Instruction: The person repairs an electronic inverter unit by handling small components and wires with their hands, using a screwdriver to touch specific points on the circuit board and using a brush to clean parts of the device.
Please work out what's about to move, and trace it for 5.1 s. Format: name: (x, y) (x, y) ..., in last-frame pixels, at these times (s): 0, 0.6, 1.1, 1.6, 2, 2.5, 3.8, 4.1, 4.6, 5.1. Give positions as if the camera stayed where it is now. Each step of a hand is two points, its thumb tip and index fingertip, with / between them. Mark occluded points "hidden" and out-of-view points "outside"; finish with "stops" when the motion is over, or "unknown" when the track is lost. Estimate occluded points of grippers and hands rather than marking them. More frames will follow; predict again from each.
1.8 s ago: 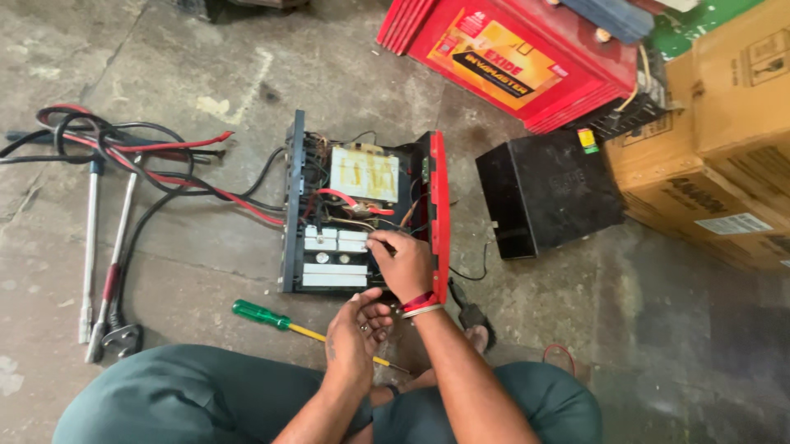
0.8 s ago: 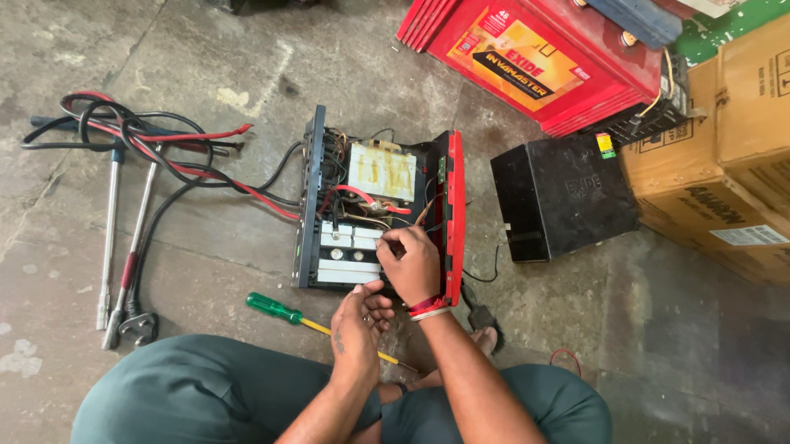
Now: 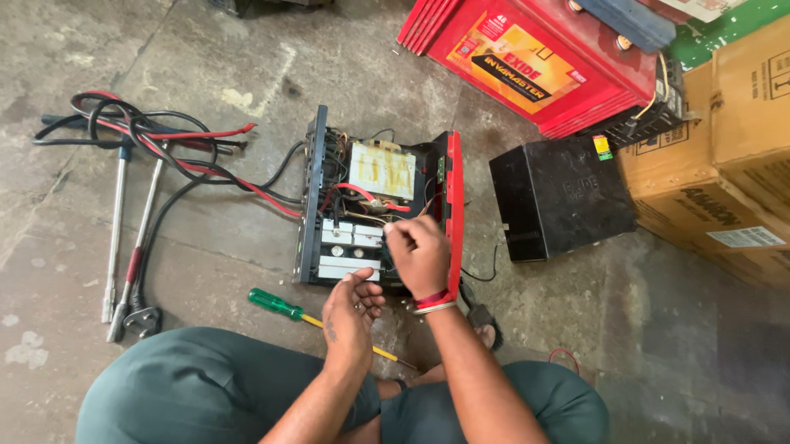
small metal nut and washers: (360, 306) hidden hidden hidden hidden (363, 327) (362, 326) (360, 319) (376, 323) (360, 313)
left hand: (348, 278)/(370, 272) (335, 283)/(358, 278) (339, 284)/(363, 282) (343, 291)/(368, 292) (349, 291)/(373, 294) (356, 295)/(378, 298) (354, 293)/(375, 295) (355, 302)/(374, 288) (364, 305)/(395, 279) (350, 299)/(373, 290)
right hand: (390, 227)/(394, 227) (390, 226)/(387, 216) (381, 224)/(387, 223) (385, 242)/(416, 236) (384, 252)/(418, 241) (380, 251)/(408, 247) (375, 247)/(399, 239) (372, 249)/(401, 249) stops

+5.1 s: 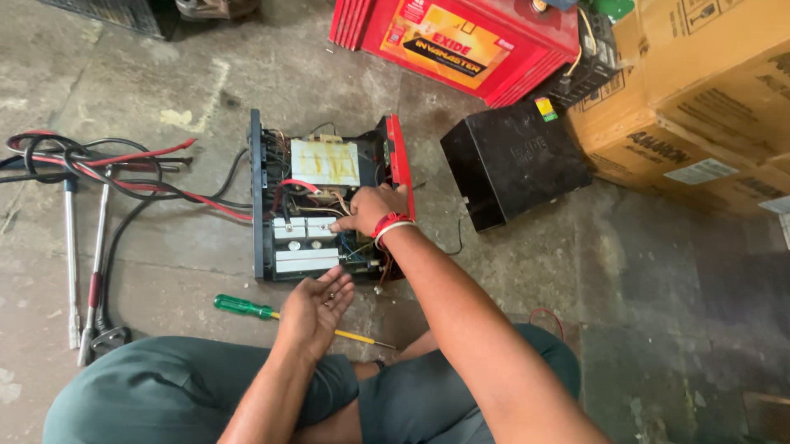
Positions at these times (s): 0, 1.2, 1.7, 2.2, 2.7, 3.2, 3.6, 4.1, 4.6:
small metal nut and washers: (331, 296) (354, 282) (346, 273) (317, 243) hidden hidden hidden hidden hidden
left hand: (318, 283)/(341, 272) (343, 270)/(355, 249) (332, 269)/(342, 248) (316, 243)/(321, 238) (326, 227)/(327, 224) (321, 223)/(324, 219) (298, 234)/(314, 213) (317, 220)/(325, 205) (325, 225)/(324, 209)

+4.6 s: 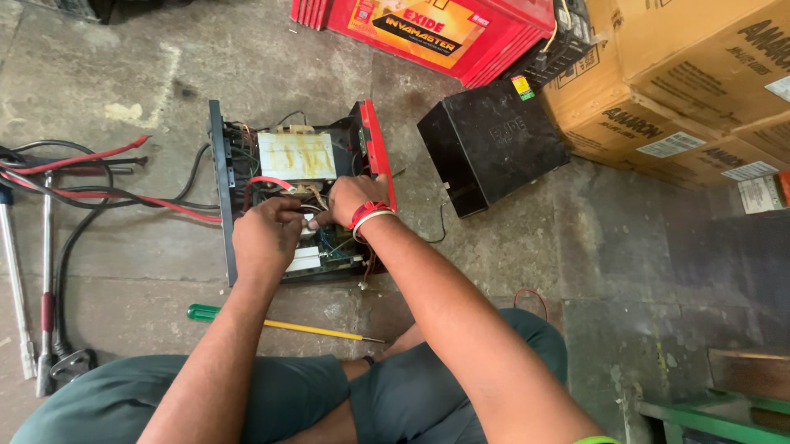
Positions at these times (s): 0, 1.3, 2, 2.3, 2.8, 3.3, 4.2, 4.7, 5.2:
left hand: (298, 220)/(295, 203) (291, 227)/(304, 204) (294, 211)/(302, 201) (293, 212)/(300, 200) (298, 218)/(298, 208) (293, 222)/(301, 212) stops

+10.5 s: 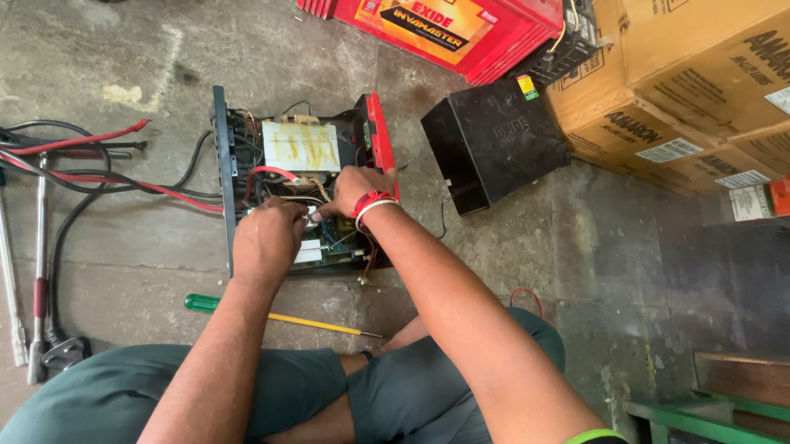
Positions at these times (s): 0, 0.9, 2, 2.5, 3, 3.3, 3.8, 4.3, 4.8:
left hand: (304, 218)/(303, 210) (301, 225)/(308, 201) (298, 221)/(305, 187) (294, 222)/(311, 188) (293, 220)/(311, 193) (252, 206)/(248, 182) (226, 251)/(227, 238) (261, 214)/(269, 207) (142, 212)/(183, 225)
right hand: (314, 223)/(342, 205) (314, 223)/(341, 204) (314, 224)/(342, 204) (315, 226)/(341, 205) (317, 225)/(342, 207) (309, 220)/(343, 212) (364, 239)/(367, 228) (350, 271)/(347, 271) (451, 225)/(446, 219)

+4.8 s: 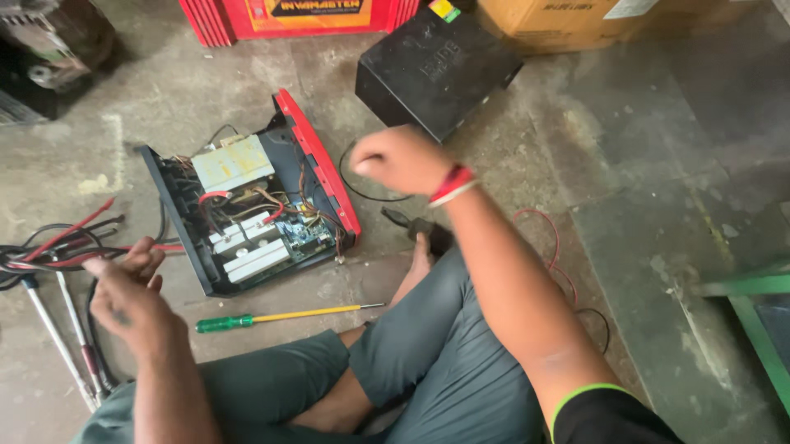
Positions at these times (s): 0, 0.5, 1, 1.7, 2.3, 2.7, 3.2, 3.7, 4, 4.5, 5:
small metal bolt with nut: hidden hidden hidden hidden (281, 182) (265, 179) (267, 176) (280, 183) (272, 181) (279, 181) (270, 178)
left hand: (99, 259)/(142, 259) (82, 224)/(88, 215) (50, 215)/(76, 229) (65, 187)/(88, 183) (265, 191)/(257, 178) (266, 195)/(266, 185) (259, 188)/(264, 182) (266, 194)/(271, 188) (264, 191)/(270, 185) stops
right hand: (363, 168)/(359, 165) (455, 67)/(459, 94) outside/(341, 18) outside (297, 173)/(302, 183) (265, 173)/(262, 167) (284, 179)/(275, 172) (292, 178)/(288, 177) (281, 178)/(273, 170) (287, 182)/(283, 178) (276, 178)/(270, 167)

